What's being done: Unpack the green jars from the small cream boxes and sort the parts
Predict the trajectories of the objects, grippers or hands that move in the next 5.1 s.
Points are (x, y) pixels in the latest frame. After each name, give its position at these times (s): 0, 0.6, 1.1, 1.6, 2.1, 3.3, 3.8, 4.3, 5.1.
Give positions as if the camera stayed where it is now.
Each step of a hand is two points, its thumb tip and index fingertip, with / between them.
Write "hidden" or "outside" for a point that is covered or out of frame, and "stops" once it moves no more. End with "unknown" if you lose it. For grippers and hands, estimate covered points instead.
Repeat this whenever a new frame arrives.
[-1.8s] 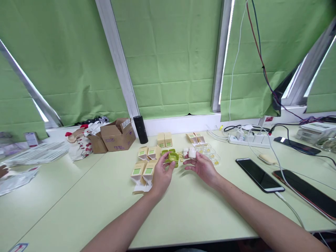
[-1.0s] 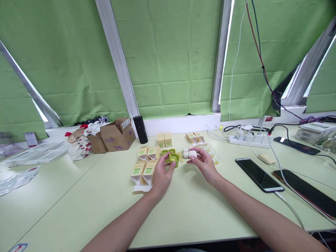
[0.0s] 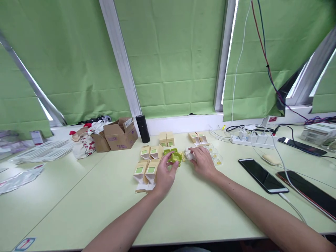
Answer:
green square jar shell: (176, 157) (177, 157) (177, 156) (177, 156) (177, 157) (183, 161) (184, 161) (187, 161) (187, 162)
left hand: (178, 160)/(174, 152) (179, 160)/(174, 152) (179, 160)/(175, 152) (179, 160)/(174, 152) (179, 161)/(174, 153) (187, 166)/(180, 162) (187, 164)/(181, 162) (184, 162)/(179, 162) (184, 164)/(182, 160)
right hand: (194, 159)/(188, 151) (193, 160)/(190, 159) (194, 160)/(190, 160) (194, 161)/(190, 159) (198, 159)/(193, 155) (187, 167)/(186, 157) stops

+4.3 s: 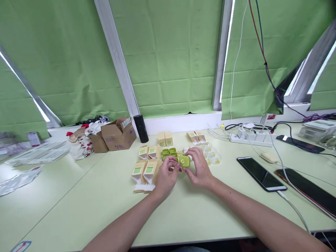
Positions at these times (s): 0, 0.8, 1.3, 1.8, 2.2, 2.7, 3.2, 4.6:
left hand: (181, 162)/(177, 162) (181, 164)/(180, 160) (180, 164)/(180, 162) (180, 165)/(179, 166) (180, 166)/(180, 167) (181, 166)/(180, 163) (181, 165)/(178, 156) (182, 170)/(184, 160)
right hand: (185, 168)/(185, 156) (185, 169)/(183, 157) (185, 170)/(182, 158) (184, 171)/(181, 159) (184, 172)/(181, 161) (185, 170)/(181, 158) (183, 169)/(176, 159) (187, 164)/(182, 164)

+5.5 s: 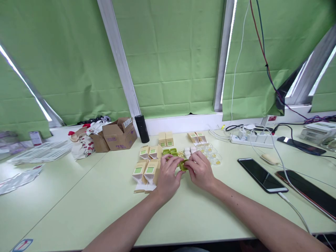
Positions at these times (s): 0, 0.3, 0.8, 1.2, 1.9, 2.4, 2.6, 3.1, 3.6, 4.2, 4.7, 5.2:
green square jar shell: (183, 166) (183, 164) (182, 164) (181, 164) (169, 156) (169, 156) (169, 156) (169, 156) (170, 156) (171, 153) (172, 154) (169, 158)
left hand: (183, 169)/(185, 159) (182, 168)/(183, 159) (180, 167)/(182, 158) (180, 167)/(182, 157) (171, 159)/(168, 150) (171, 160)/(168, 150) (171, 160)/(168, 150) (172, 160)/(169, 151) (173, 160)/(169, 151) (171, 154)/(171, 156) stops
right hand: (188, 164)/(184, 167) (188, 164)/(184, 167) (187, 164)/(185, 167) (187, 164)/(185, 167) (187, 160)/(185, 163) (181, 159)/(180, 161) (182, 160)/(180, 160) (185, 159)/(183, 160) (182, 160)/(181, 160) (183, 166)/(181, 166) (182, 179)/(183, 183) (183, 180)/(182, 183)

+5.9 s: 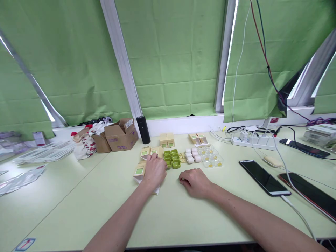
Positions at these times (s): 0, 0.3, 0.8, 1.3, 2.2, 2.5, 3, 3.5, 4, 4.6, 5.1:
small cream box with green label: (171, 141) (171, 141) (171, 141) (171, 141) (171, 141) (171, 141) (171, 141) (175, 142) (187, 153) (190, 173) (187, 171)
left hand: (164, 166)/(165, 172) (166, 167)/(166, 173) (166, 168)/(167, 173) (164, 168)/(166, 172) (157, 155)/(161, 153) (160, 145)/(163, 140) (169, 144)/(170, 138) (173, 142)/(175, 136) (182, 149)/(184, 143) (184, 176)/(185, 163) (183, 173)/(181, 160)
right hand: (184, 181)/(184, 184) (184, 181)/(184, 184) (184, 181)/(184, 184) (184, 181)/(184, 184) (185, 181)/(185, 184) (186, 181)/(185, 185) (185, 181)/(184, 184) (185, 180)/(182, 180) (197, 162)/(197, 161) (196, 167)/(193, 163) (196, 171)/(193, 162)

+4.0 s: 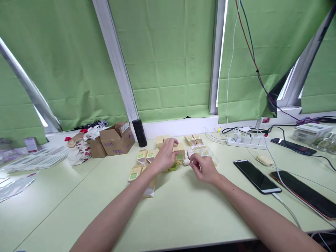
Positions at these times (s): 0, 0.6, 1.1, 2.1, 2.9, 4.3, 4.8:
small cream box with green label: (179, 155) (183, 175) (180, 173) (180, 173) (180, 172) (175, 166) (178, 169)
left hand: (176, 152)/(179, 146) (179, 178)/(179, 165) (178, 176)/(175, 163) (173, 173)/(173, 163) (181, 179)/(176, 167) (175, 172)/(180, 167) (180, 175)/(180, 166)
right hand: (191, 164)/(191, 163) (191, 169)/(187, 165) (191, 173)/(187, 164) (191, 168)/(187, 161) (192, 165)/(187, 160) (185, 174)/(185, 164) (185, 173)/(185, 163)

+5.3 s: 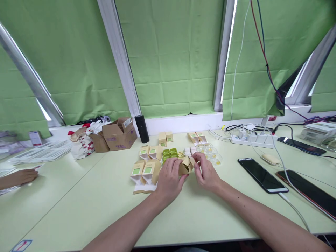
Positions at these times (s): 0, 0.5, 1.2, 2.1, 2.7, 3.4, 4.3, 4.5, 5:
green square jar: hidden hidden hidden (188, 167) (187, 168) hidden (190, 160) (189, 160) (191, 158)
left hand: (185, 174)/(184, 162) (188, 177)/(185, 163) (187, 176)/(187, 164) (187, 178)/(182, 158) (185, 177)/(182, 158) (181, 174)/(187, 158) (177, 169)/(182, 153) stops
right hand: (193, 165)/(191, 158) (200, 157)/(197, 152) (200, 160)/(193, 157) (195, 169)/(197, 172) (191, 174)/(190, 168) (189, 166)/(187, 167) (193, 156)/(195, 159) (192, 157)/(193, 160) (195, 155)/(196, 158)

